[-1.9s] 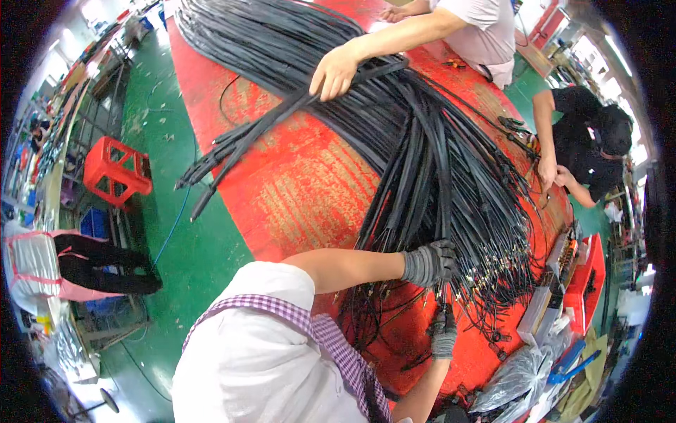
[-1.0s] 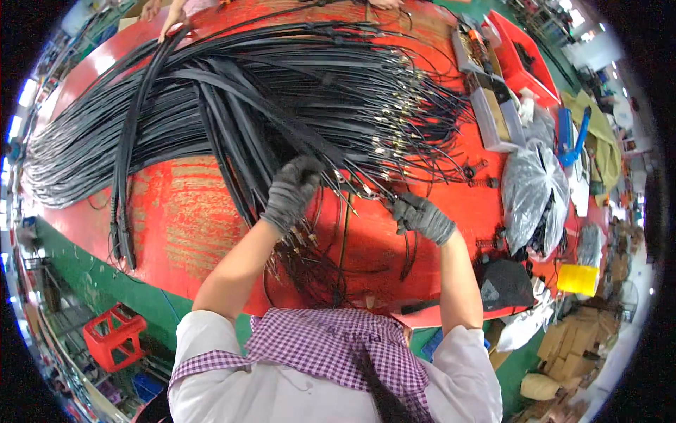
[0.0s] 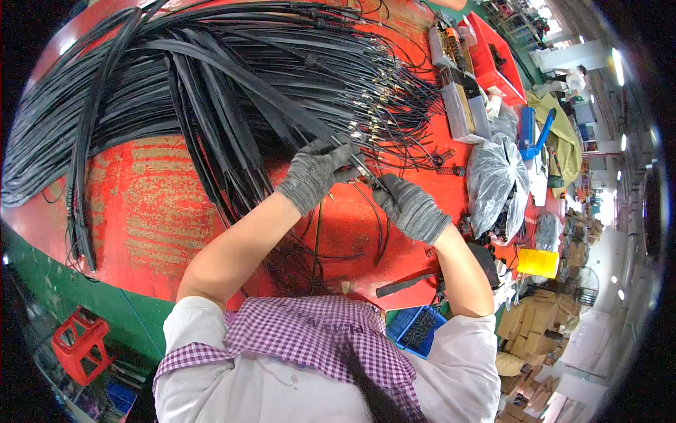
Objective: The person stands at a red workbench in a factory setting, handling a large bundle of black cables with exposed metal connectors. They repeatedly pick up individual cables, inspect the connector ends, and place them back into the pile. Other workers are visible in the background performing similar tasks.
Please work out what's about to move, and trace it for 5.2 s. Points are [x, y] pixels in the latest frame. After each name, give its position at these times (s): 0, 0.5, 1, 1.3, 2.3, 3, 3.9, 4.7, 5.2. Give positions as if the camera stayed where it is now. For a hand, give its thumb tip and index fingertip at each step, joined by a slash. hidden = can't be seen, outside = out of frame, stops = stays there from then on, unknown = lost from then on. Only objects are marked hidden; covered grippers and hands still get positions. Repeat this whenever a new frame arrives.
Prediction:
black sleeved cable with metal connectors: [294, 112] [284, 103] [250, 82] [246, 79] [216, 90] [195, 91] [180, 84] stops
black spiral strain relief: [378, 185] [364, 160] [364, 160] [365, 151] [334, 138] [318, 134] [282, 137] [272, 126] [252, 114]
left hand: [347, 148]/[349, 140] [339, 144]/[341, 142] [313, 127]/[320, 118] [312, 134]/[318, 122] [310, 138]/[314, 128] [292, 132]/[298, 126] [249, 129]/[261, 116] [250, 123]/[259, 114] [245, 124]/[261, 95]
right hand: [378, 196]/[381, 186] [364, 170]/[372, 156] [371, 174]/[364, 161] [371, 164]/[375, 144] [349, 147]/[352, 126] [323, 148]/[330, 125] [284, 127]/[284, 151] [285, 150]/[299, 131] [261, 105]/[272, 143]

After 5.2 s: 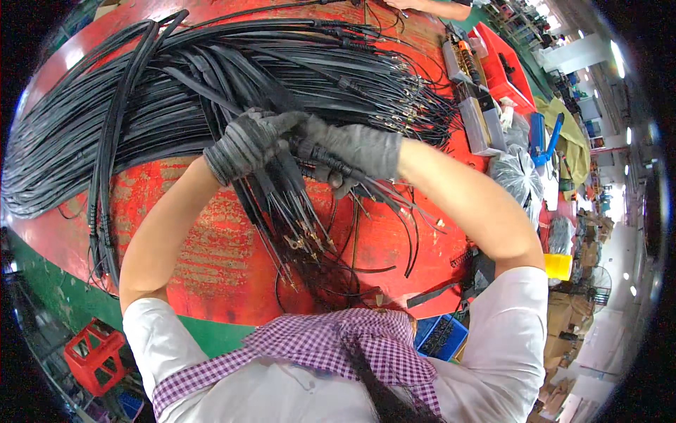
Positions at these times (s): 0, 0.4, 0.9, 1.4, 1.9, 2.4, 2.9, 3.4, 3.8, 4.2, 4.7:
black sleeved cable with metal connectors: [220, 100] [223, 100] [253, 110] [283, 125] [281, 122] [264, 133] [270, 136] [262, 131] [254, 130] stops
black spiral strain relief: [301, 141] [304, 141] [309, 141] [313, 142] [318, 141] [298, 147] hidden hidden hidden hidden hidden
left hand: [289, 148]/[303, 119] [310, 159]/[337, 122] [365, 171]/[370, 148] [401, 176]/[402, 167] [398, 161]/[406, 150] [400, 157]/[396, 153] [405, 157]/[400, 156] [410, 147]/[401, 151] [413, 148]/[406, 152] stops
right hand: [312, 132]/[320, 168] [356, 181]/[366, 171] [379, 181]/[371, 167] [439, 187]/[440, 169] [456, 178]/[452, 177] [493, 182]/[452, 170] [491, 182]/[452, 170] [497, 184]/[464, 169] [495, 179]/[458, 166] [493, 178]/[454, 163] [496, 178]/[458, 168]

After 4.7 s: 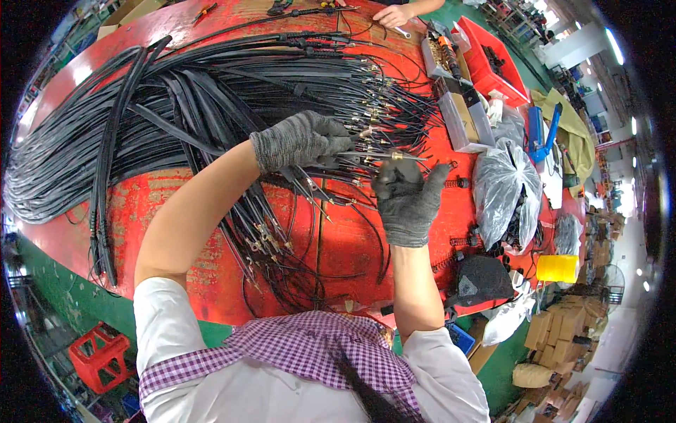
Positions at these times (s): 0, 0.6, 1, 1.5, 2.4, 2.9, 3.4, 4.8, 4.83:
black sleeved cable with metal connectors: [195, 143] [195, 145] [194, 144] [196, 143] [192, 142] [191, 140] [188, 140] [180, 138] [180, 138]
right hand: [453, 166]/[403, 159] [450, 167]/[402, 159] [446, 169]/[397, 159] [447, 169]/[400, 163] [447, 170]/[390, 161] [446, 164]/[391, 156] [443, 164]/[392, 156] [404, 153]/[386, 135] [405, 153]/[387, 136]

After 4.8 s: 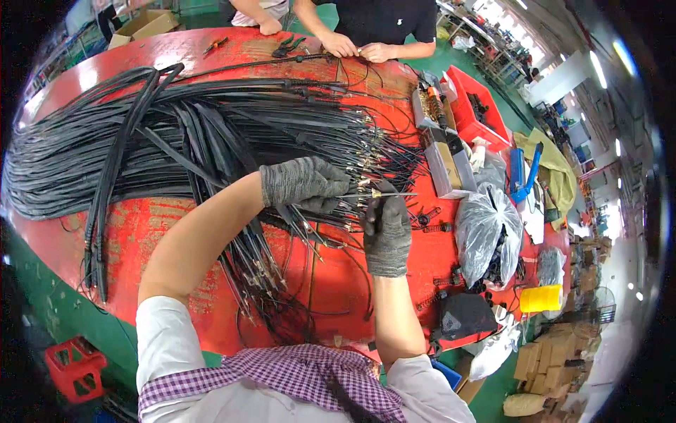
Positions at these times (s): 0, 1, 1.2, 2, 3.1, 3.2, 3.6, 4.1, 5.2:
black sleeved cable with metal connectors: [196, 171] [209, 166] [209, 168] [188, 174] [209, 166] [208, 160] [223, 128] [233, 70] [235, 85]
black spiral strain relief: hidden [247, 184] [249, 188] [223, 192] [255, 174] [255, 167] [263, 123] hidden hidden
left hand: [349, 189]/[351, 199] [349, 178]/[361, 172] [349, 187]/[360, 179] [337, 160]/[352, 152] [362, 176]/[366, 153] [360, 171]/[367, 142] [333, 124]/[337, 110] [326, 34]/[329, 25] [321, 145]/[318, 139]
right hand: [395, 201]/[379, 186] [361, 220]/[361, 200] [363, 199]/[358, 196] [358, 177]/[343, 182] [375, 162]/[367, 153] [378, 153]/[371, 147] [417, 156]/[440, 134] [343, 237]/[350, 224] [342, 237]/[349, 225]

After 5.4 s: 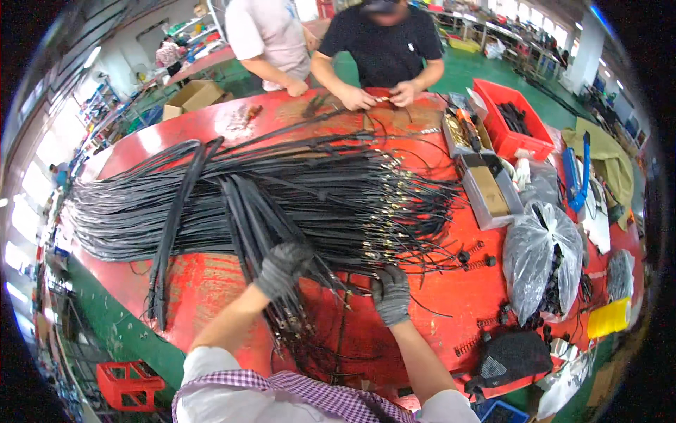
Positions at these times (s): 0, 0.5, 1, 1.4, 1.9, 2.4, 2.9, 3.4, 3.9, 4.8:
black sleeved cable with metal connectors: hidden hidden hidden hidden [251, 270] [243, 272] [255, 223] [281, 205] [289, 216] [298, 203]
left hand: [307, 262]/[308, 253] [300, 304]/[299, 296] [297, 301]/[297, 294] [253, 303]/[253, 297] [266, 310]/[260, 301] [252, 306]/[263, 300] [296, 200]/[302, 208] [326, 195]/[334, 195] [329, 246]/[335, 250] [300, 219]/[312, 205]
right hand: [377, 283]/[382, 271] [385, 280]/[387, 273] [383, 282]/[386, 277] [349, 331]/[349, 327] [309, 309]/[315, 288] [319, 296]/[319, 280] [338, 246]/[310, 254] [419, 301]/[420, 288] [379, 233]/[378, 227] [397, 309]/[391, 300]

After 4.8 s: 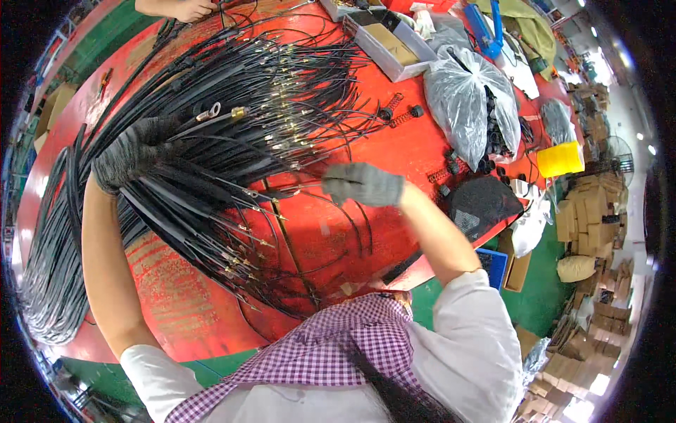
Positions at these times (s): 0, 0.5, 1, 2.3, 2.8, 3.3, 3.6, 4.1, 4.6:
black sleeved cable with metal connectors: [169, 135] [165, 101] [130, 73] [116, 64] [122, 71] [117, 79] [111, 87] [165, 98] [155, 178]
black spiral strain relief: [408, 115] [408, 127] [339, 155] [290, 138] [280, 147] [255, 156] [261, 152] [258, 152] [276, 167]
left hand: [175, 151]/[183, 127] [188, 102]/[194, 92] [134, 74]/[145, 58] [102, 91]/[109, 64] [102, 91]/[115, 68] [97, 95]/[112, 77] [106, 104]/[116, 87] [173, 116]/[179, 106] [240, 181]/[239, 164]
right hand: [335, 196]/[323, 188] [406, 130]/[412, 118] [344, 169]/[336, 152] [291, 155]/[288, 137] [282, 151]/[275, 135] [276, 144]/[262, 130] [290, 136]/[269, 134] [274, 155]/[257, 139] [285, 184]/[276, 164]

